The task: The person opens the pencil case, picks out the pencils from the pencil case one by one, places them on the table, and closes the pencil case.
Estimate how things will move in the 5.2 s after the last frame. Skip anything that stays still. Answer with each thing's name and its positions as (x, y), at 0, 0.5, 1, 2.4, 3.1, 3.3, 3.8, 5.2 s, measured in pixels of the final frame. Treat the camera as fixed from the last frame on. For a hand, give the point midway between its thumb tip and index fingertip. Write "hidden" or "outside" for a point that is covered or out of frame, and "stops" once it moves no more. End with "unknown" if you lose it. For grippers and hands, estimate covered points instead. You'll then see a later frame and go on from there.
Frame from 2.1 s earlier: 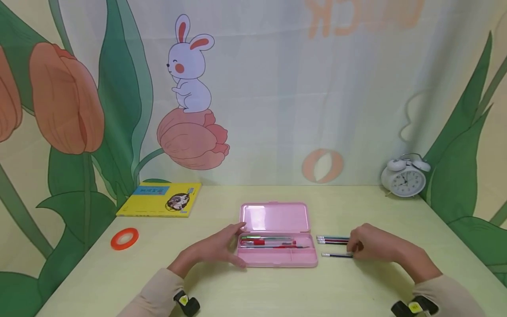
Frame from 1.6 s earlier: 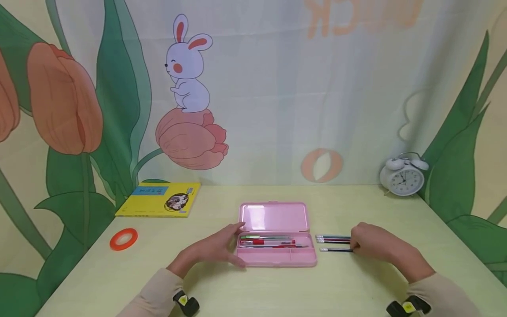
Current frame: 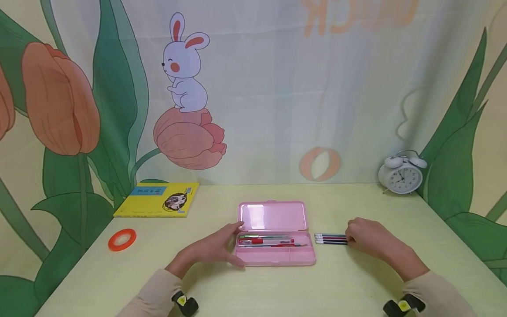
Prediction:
light blue pencil: (272, 246) (272, 246) (272, 246) (273, 244) (274, 243) (275, 240) (276, 237) (342, 246)
right hand: (343, 238) (343, 238) (335, 236) (290, 238) (291, 238) (292, 239) (292, 238) (353, 246)

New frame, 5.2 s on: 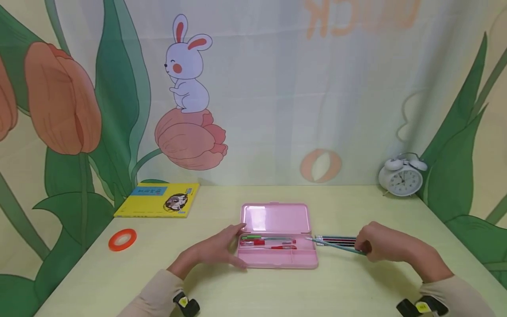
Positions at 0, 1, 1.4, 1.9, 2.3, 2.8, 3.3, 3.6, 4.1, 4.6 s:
light blue pencil: (342, 247) (352, 253) (352, 253) (353, 254) (353, 256) (352, 251) stops
right hand: (354, 248) (369, 248) (363, 248) (359, 250) (359, 251) (358, 247) (358, 245) (359, 245) stops

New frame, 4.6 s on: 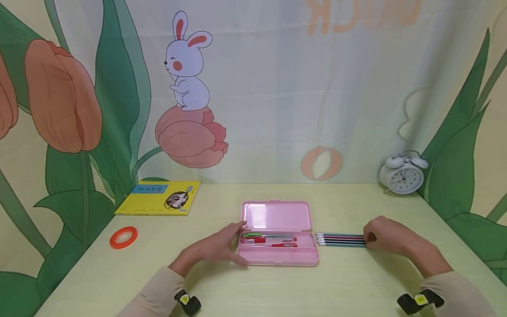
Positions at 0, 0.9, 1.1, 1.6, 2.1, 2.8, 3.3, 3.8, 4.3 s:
right hand: (358, 239) (311, 226) (305, 222) (303, 225) (303, 225) (306, 220) (307, 237) (307, 244) (308, 245)

